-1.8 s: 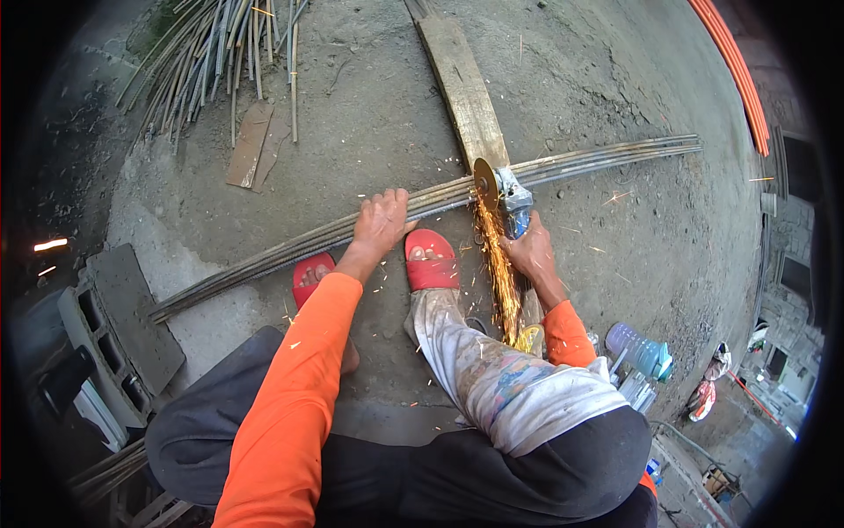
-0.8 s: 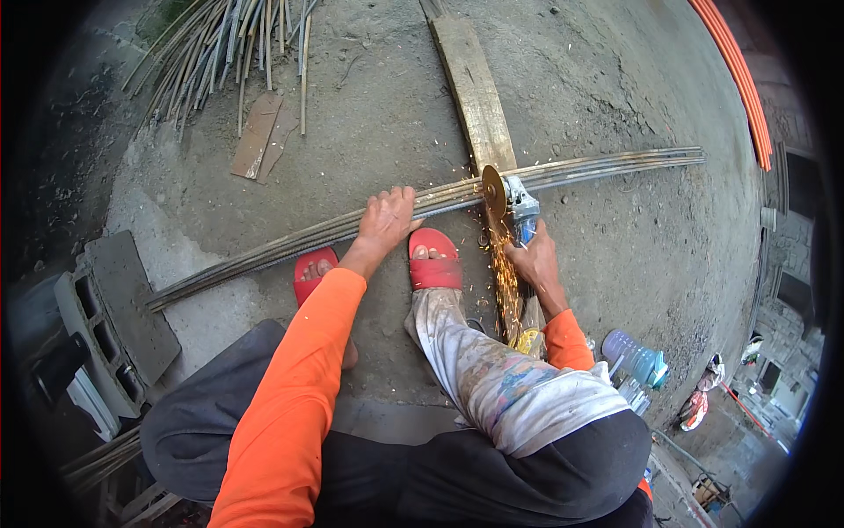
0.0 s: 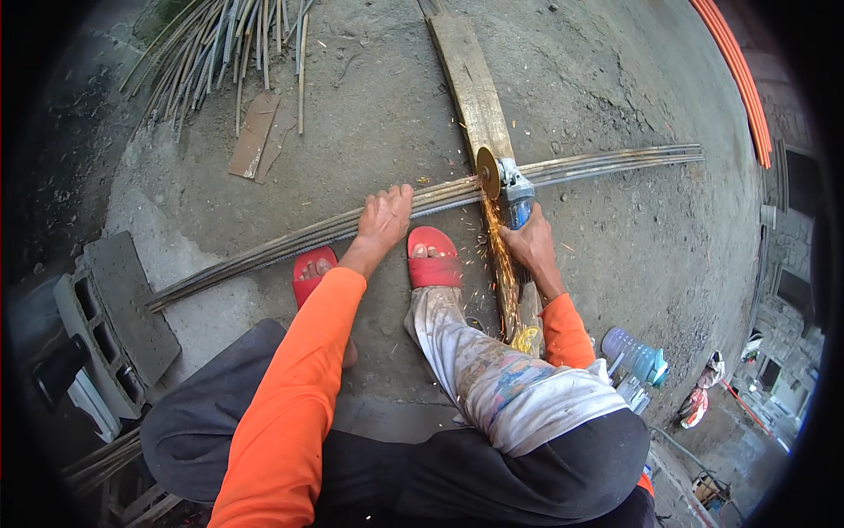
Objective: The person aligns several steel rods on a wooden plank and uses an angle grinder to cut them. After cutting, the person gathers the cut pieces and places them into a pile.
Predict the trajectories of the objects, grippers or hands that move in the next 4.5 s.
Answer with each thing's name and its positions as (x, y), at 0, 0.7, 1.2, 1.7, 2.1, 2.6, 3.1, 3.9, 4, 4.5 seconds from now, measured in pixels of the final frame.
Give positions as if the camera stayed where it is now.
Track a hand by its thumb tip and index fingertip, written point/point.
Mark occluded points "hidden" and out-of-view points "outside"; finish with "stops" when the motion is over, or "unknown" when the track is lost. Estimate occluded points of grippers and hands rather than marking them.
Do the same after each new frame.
blue angle grinder: (517, 195) (521, 205) (519, 200) (529, 219) (522, 214) (521, 206) (519, 203) (522, 213) (520, 203) (523, 215)
left hand: (399, 210)/(401, 199) (399, 205)/(401, 199) (399, 207)/(401, 198) (414, 216)/(405, 197) (450, 208)/(412, 199) (449, 198)/(415, 199) stops
right hand: (505, 229)/(527, 214) (509, 238)/(530, 226) (507, 235)/(528, 222) (515, 251)/(535, 237) (509, 244)/(530, 229) (508, 237)/(530, 221) (507, 235)/(530, 219) (510, 245)/(530, 233) (508, 236)/(530, 222) (509, 248)/(530, 235)

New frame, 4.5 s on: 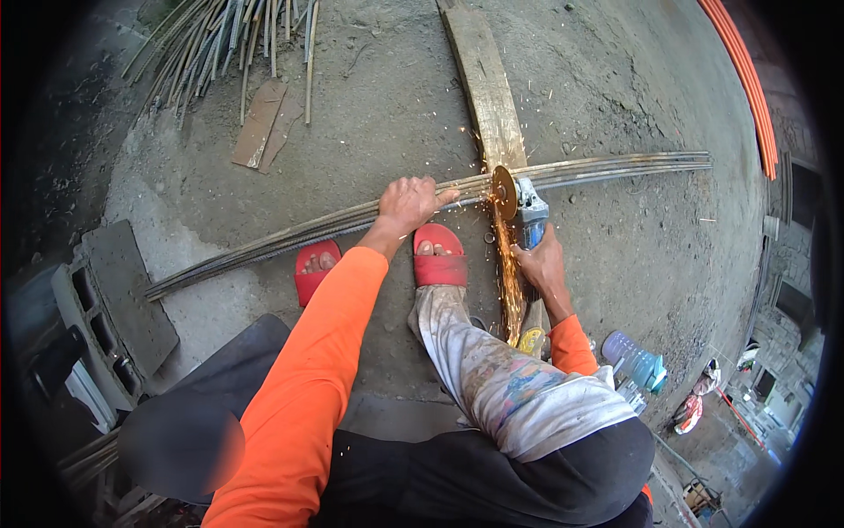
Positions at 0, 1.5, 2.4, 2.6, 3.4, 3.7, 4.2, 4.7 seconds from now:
left hand: (457, 194)/(423, 196) (460, 205)/(422, 196) (460, 206)/(421, 195) (461, 205)/(422, 196) (442, 216)/(422, 193) (428, 208)/(422, 194) stops

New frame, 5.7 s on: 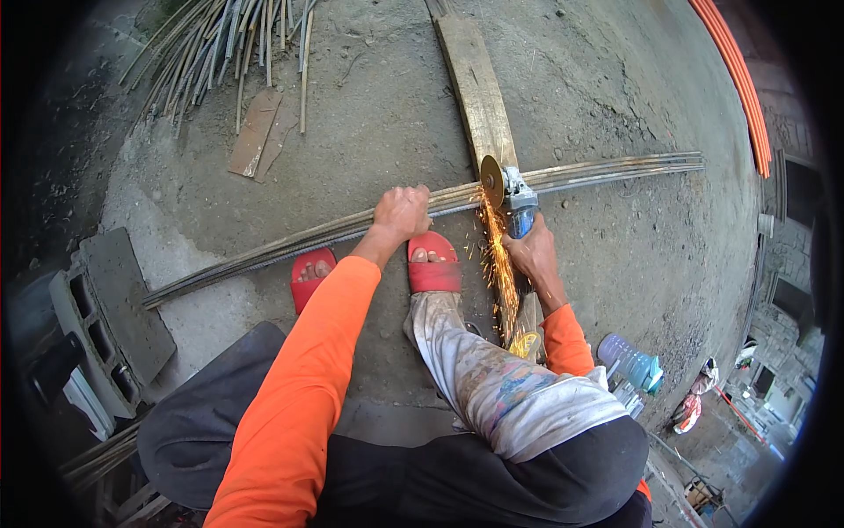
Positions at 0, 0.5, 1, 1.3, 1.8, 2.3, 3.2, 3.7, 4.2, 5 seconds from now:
blue angle grinder: (521, 203) (525, 223) (523, 209) (522, 208) (524, 222) (523, 215) (526, 222) (522, 202) (527, 226) (527, 223)
right hand: (508, 236)/(529, 226) (512, 255)/(533, 242) (509, 242)/(531, 233) (509, 242)/(530, 230) (511, 255)/(531, 243) (511, 248)/(532, 237) (512, 256)/(533, 244) (508, 236)/(530, 226) (512, 260)/(535, 248) (513, 258)/(535, 245)

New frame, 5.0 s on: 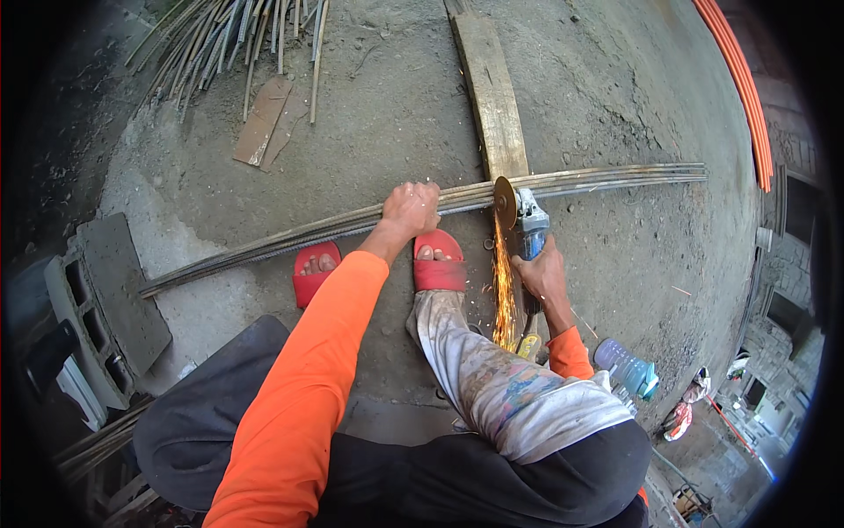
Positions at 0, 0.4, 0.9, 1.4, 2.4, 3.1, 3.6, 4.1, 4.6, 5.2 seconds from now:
blue angle grinder: (533, 224) (531, 207) (533, 225) (530, 214) (533, 226) (531, 225) (561, 279) (581, 294) (569, 310) (559, 299)
left hand: (431, 211)/(426, 198) (429, 212)/(425, 199) (426, 210)/(424, 200) (428, 210)/(424, 199) (427, 210)/(424, 201) (426, 209)/(425, 200) (414, 211)/(410, 189) (503, 313)/(497, 287) (511, 328)/(506, 305) (214, 230)/(205, 199)
right hand: (518, 259)/(540, 247) (515, 241)/(538, 231) (518, 260)/(539, 250) (516, 246)/(538, 237) (517, 260)/(539, 249) (519, 258)/(541, 249) (529, 296)/(545, 292) (554, 274)/(551, 277) (562, 281)/(552, 284) (547, 279)/(538, 278)

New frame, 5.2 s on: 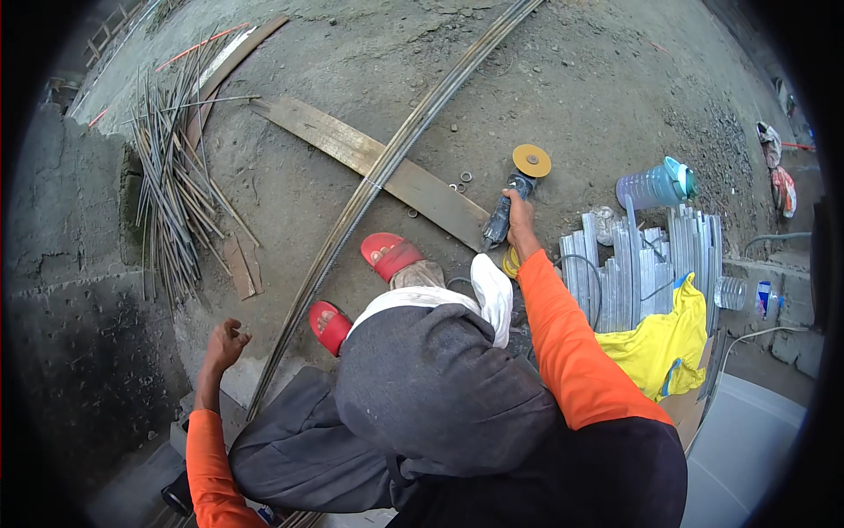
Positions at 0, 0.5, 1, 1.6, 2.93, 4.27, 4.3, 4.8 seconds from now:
blue angle grinder: (514, 195) (522, 195) (475, 212) stops
thin steel rod: hidden hidden hidden (314, 251) (273, 318) (264, 322) (264, 323) (287, 334)
left hand: (247, 337)/(235, 325) (288, 310)/(283, 307) (300, 313)/(303, 319) (282, 306)/(279, 320) (258, 307)/(250, 313) (265, 312)/(262, 322) (263, 313)/(260, 323) (285, 323)/(284, 334)
right hand: (504, 191)/(504, 196) (509, 197)/(515, 205) (433, 180)/(440, 178) (387, 153)/(387, 142) (390, 162)/(397, 146) stops

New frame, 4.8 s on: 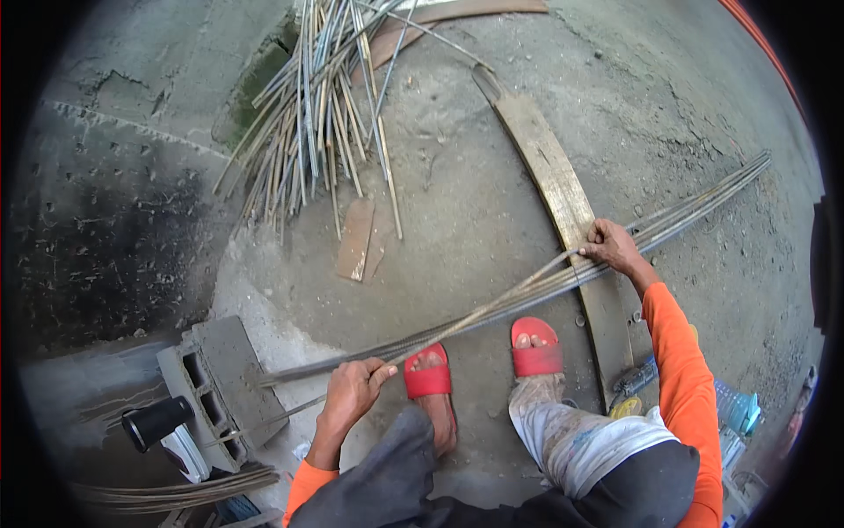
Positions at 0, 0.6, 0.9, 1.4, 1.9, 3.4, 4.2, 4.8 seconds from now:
thin steel rod: (386, 366) (399, 326) (393, 349) (341, 328) hidden hidden hidden hidden
thin steel rod: hidden hidden hidden hidden hidden (442, 322) (428, 316) (426, 314)
left hand: (397, 360)/(383, 363) (412, 334)/(388, 336) (392, 355)/(372, 363) (349, 324)/(343, 336) (425, 322)/(414, 307) (422, 326)/(405, 344) (420, 319)/(398, 328) (421, 316)/(397, 324)

